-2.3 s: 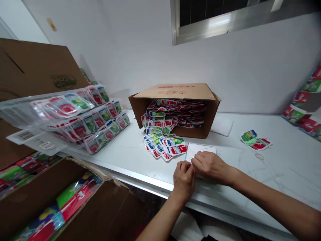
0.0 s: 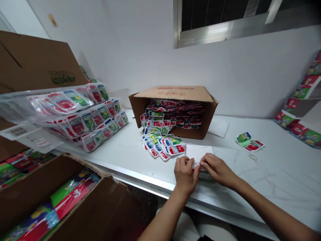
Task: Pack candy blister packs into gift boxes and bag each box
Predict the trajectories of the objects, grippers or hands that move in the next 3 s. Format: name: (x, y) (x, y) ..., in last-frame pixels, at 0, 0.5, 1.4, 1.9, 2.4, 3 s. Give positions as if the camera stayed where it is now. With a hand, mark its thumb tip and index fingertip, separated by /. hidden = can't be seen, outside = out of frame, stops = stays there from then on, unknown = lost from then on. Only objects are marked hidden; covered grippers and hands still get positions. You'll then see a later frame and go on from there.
left hand: (198, 166)/(196, 161) (187, 165)/(189, 162) (180, 170)/(182, 167) (188, 180)/(182, 174) (191, 173)/(188, 161) (191, 170)/(182, 161)
right hand: (202, 162)/(203, 169) (202, 171)/(199, 171) (190, 170)/(188, 164) (193, 175)/(193, 178) (210, 174)/(215, 176) (212, 175)/(217, 177)

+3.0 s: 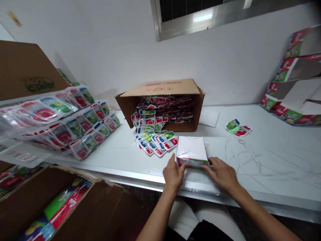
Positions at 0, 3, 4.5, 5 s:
left hand: (184, 163)/(176, 156) (171, 176)/(182, 168) (178, 162)/(183, 156) (175, 162)/(176, 155)
right hand: (204, 165)/(209, 165) (287, 179)/(270, 169) (215, 174)/(212, 176) (213, 166)/(211, 171)

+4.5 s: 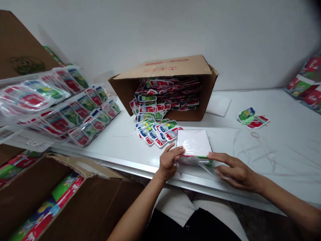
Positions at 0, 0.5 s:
left hand: (178, 158)/(184, 151) (174, 157)/(176, 149)
right hand: (220, 172)/(216, 174) (218, 163)/(215, 168)

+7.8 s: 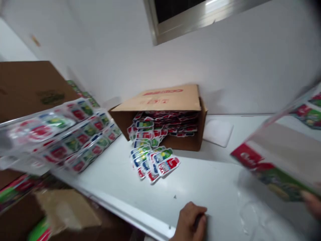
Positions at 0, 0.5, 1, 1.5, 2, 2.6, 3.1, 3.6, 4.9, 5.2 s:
open red and green gift box with white inside: hidden (152, 185) (138, 227) (126, 186) (122, 178) stops
bunch of can-shaped candy packs: (155, 163) (156, 165) (157, 166) (186, 170) (187, 168) (185, 169) (185, 192) (177, 227) (172, 215) (172, 212)
left hand: (202, 217)/(204, 211) (143, 201)/(142, 188) (120, 231)/(124, 227) (113, 192)/(114, 188) (108, 203)/(94, 200) (181, 209)/(183, 200) (181, 203)/(177, 190) (171, 230)/(172, 227) (166, 221)/(164, 212) (166, 225)/(161, 200)

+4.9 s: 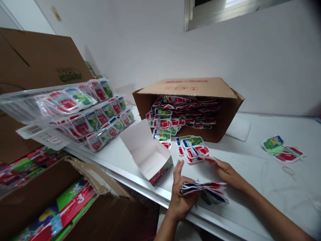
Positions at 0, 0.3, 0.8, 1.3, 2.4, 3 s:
bunch of can-shaped candy packs: (203, 190) (202, 188) (199, 184) (200, 184) hidden (197, 181)
left hand: (200, 193)/(196, 185) (201, 196)/(192, 176) (194, 191)/(188, 182) (196, 193)/(190, 182) unknown
right hand: (210, 167)/(201, 162) (205, 160)/(194, 162) (207, 165)/(196, 166) (196, 155)/(191, 153) (200, 161)/(193, 166) (169, 137)/(172, 140)

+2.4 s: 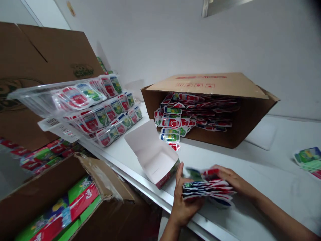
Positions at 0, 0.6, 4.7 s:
right hand: (215, 171)/(206, 174) (179, 138)/(181, 141) (204, 145)/(195, 143)

